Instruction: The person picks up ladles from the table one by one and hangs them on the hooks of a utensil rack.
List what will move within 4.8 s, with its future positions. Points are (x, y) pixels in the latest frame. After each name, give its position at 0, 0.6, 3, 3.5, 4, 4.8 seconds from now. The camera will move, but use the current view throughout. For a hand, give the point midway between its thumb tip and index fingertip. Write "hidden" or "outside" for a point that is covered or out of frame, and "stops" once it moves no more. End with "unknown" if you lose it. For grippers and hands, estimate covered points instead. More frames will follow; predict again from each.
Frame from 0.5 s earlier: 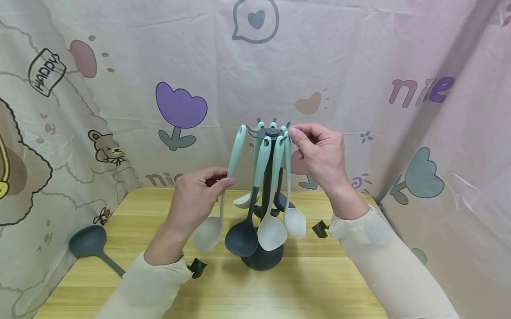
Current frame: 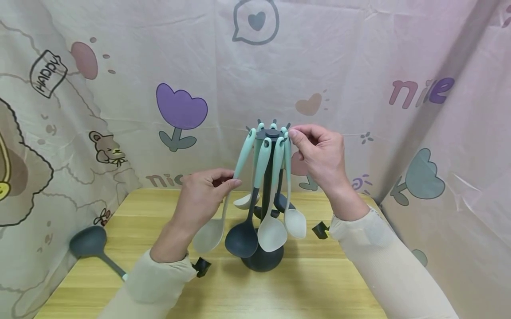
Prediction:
dark gray ladle with mint handle: (106, 259) (106, 259) hidden hidden hidden (160, 220)

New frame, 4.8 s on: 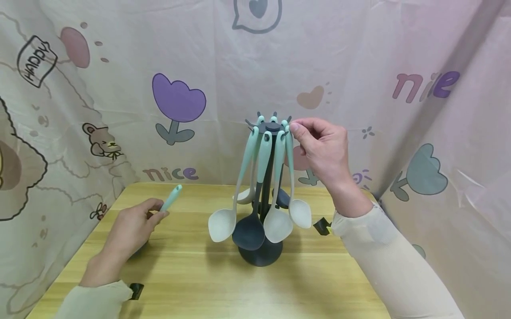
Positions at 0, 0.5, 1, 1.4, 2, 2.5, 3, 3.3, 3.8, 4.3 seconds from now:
dark gray ladle with mint handle: (156, 219) (174, 208) (191, 187) (209, 170) (221, 168) (224, 168) (233, 170) (237, 173) stops
left hand: (157, 211) (170, 196) (189, 175) (211, 160) (223, 156) (229, 158) (236, 162) stops

